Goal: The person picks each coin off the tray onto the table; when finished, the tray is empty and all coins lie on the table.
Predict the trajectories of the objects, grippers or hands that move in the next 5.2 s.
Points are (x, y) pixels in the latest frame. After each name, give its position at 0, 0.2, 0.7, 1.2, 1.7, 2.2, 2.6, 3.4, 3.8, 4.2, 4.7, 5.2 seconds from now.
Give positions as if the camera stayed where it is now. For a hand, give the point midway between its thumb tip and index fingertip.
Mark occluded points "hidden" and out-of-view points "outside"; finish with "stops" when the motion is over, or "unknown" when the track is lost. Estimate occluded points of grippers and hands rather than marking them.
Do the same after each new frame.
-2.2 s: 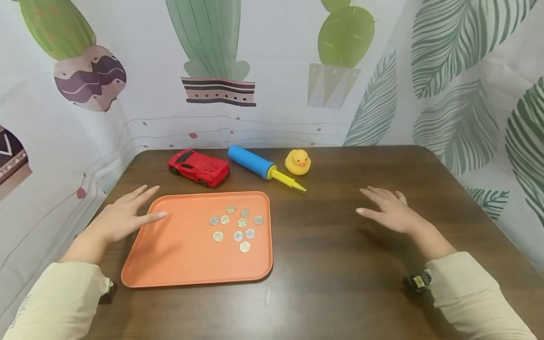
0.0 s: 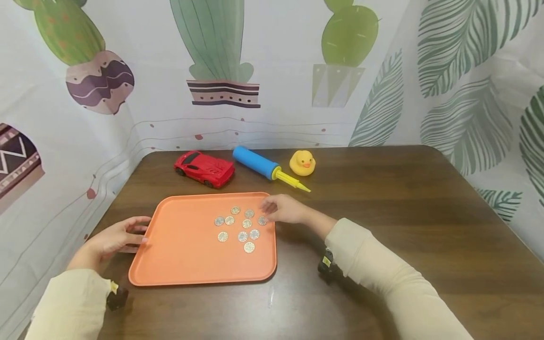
silver coin: (263, 221) (263, 221) (262, 222) (262, 221) (261, 221) (260, 220) (266, 213) (294, 209) stops
right hand: (262, 215) (260, 215) (261, 220) (261, 222) (260, 220) (260, 216) (267, 210) (297, 206) (298, 207) (299, 207) (301, 208) (296, 208)

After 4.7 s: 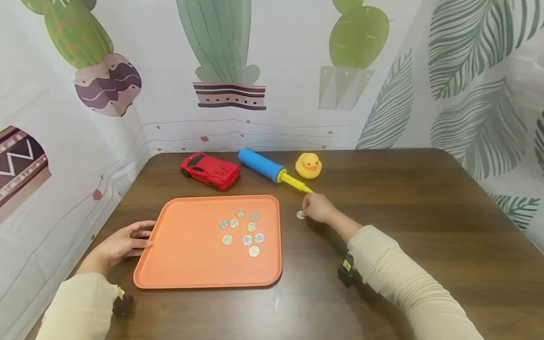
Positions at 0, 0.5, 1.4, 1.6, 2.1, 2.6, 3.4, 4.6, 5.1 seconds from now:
silver coin: (254, 217) (254, 217) (254, 217) (254, 217) (254, 217) (254, 217) (254, 217) (268, 210) (287, 210)
right hand: (307, 212) (302, 211) (275, 206) (270, 208) (258, 215) (256, 216) (255, 217) (269, 209) (288, 209)

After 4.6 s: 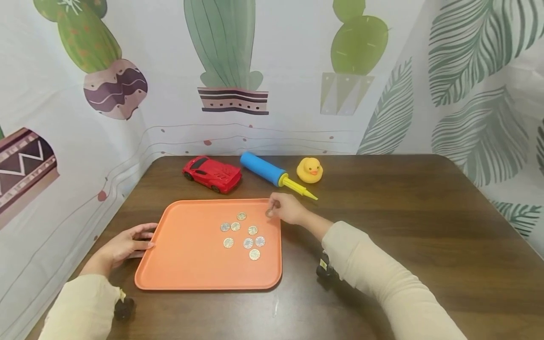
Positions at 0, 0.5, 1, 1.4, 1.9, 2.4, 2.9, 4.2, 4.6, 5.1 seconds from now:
silver coin: (269, 212) (287, 213) (308, 213) (321, 213) stops
right hand: (270, 212) (289, 212) (310, 211) (323, 212) (325, 215) (323, 215) (316, 210) (257, 208) (246, 212) (242, 217)

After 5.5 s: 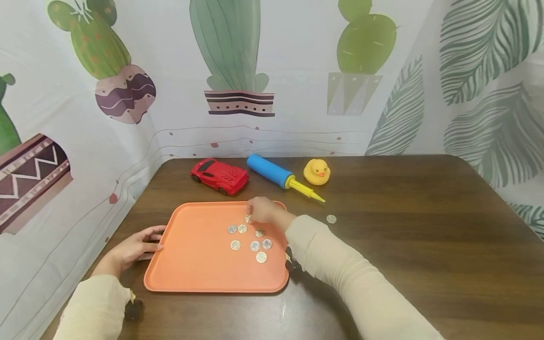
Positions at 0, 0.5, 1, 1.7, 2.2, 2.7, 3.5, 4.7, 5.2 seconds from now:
silver coin: (248, 218) (250, 218) (258, 216) (280, 213) (300, 212) (319, 212) (339, 215) (350, 219) (350, 219)
right hand: (250, 219) (252, 216) (261, 211) (281, 210) (303, 210) (321, 210) (342, 212) (354, 217) (355, 217)

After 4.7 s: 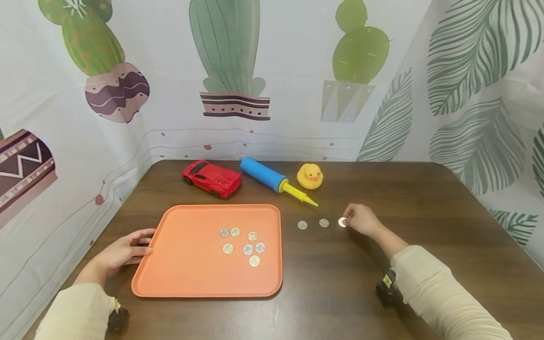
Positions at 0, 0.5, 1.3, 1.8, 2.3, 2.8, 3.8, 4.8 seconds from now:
right hand: (347, 221) (348, 220) (331, 213) (307, 214) (283, 217) (265, 221) (254, 236) (252, 234)

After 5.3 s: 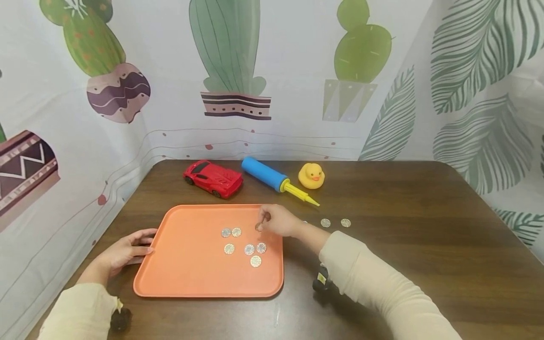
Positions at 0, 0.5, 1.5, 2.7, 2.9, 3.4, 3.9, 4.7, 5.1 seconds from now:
silver coin: (259, 226) (283, 223) (328, 219) (365, 220) (367, 222) (368, 223) (369, 224) (369, 223) hidden
right hand: (260, 226) (286, 222) (332, 219) (368, 218) (370, 220) (371, 222) (370, 222) (353, 206) (328, 211)

